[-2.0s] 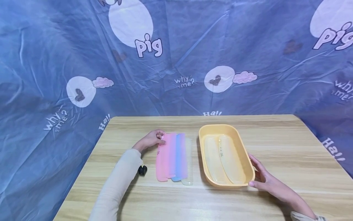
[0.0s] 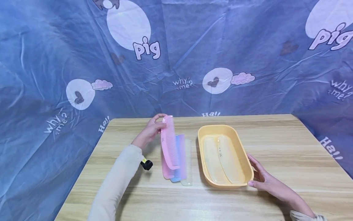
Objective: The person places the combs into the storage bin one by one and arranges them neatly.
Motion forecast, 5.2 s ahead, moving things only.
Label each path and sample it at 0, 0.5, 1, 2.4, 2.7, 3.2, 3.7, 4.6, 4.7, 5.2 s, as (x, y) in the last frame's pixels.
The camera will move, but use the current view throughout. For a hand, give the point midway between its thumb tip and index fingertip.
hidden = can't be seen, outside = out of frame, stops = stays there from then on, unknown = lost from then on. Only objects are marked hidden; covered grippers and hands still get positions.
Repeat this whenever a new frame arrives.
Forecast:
pink comb: (169, 142) (176, 138) (186, 134) (206, 143) (208, 147) (210, 153) (210, 154) (210, 155) (210, 156) (211, 159)
left hand: (170, 122) (175, 116) (184, 112) (205, 122) (208, 124) (211, 130) (211, 133) (212, 134) (211, 134) (207, 129)

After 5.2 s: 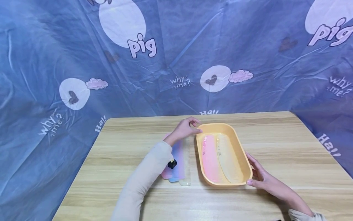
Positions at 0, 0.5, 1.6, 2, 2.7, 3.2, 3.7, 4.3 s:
pink comb: (166, 172) (166, 172) (166, 172) (166, 172) (166, 172) (166, 172) (166, 172) (159, 150)
left hand: (205, 128) (200, 126) (177, 126) (172, 128) (169, 131) (169, 133) (169, 135) (170, 137)

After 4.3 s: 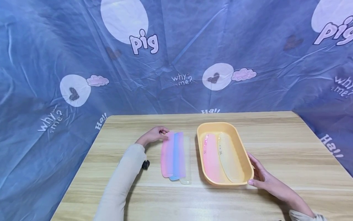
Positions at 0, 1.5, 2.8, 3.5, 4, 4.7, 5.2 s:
pink comb: (167, 155) (168, 151) (167, 149) (170, 143) (177, 137) (189, 131) (202, 132)
left hand: (172, 136) (170, 133) (167, 130) (168, 123) (173, 117) (185, 110) (198, 111)

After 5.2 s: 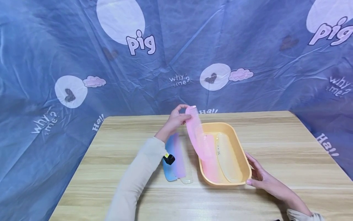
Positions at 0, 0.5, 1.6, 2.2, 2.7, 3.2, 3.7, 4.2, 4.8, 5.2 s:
pink comb: (197, 134) (208, 136) (220, 145) (224, 147) (225, 148) (227, 150) (230, 154) stops
left hand: (194, 112) (205, 114) (217, 124) (223, 126) (224, 128) (225, 129) (227, 132) stops

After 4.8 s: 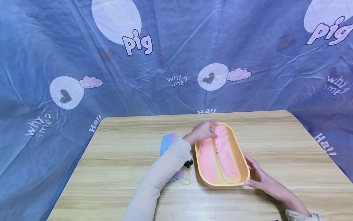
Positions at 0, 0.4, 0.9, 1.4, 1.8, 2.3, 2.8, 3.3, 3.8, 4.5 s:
left hand: (223, 132) (223, 133) (224, 131) (222, 127) (216, 124) (207, 122) (195, 121) (186, 121) (177, 124) (171, 131)

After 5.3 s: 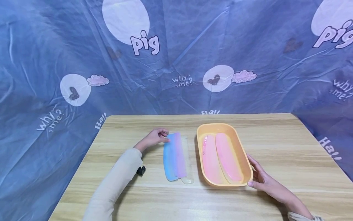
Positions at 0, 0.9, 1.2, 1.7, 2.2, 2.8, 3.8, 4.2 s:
blue comb: (170, 158) (170, 157) (170, 158) (169, 156) (169, 156) (170, 156) (172, 140) (175, 139)
left hand: (172, 137) (173, 139) (173, 140) (172, 138) (172, 137) (174, 135) (172, 118) (176, 117)

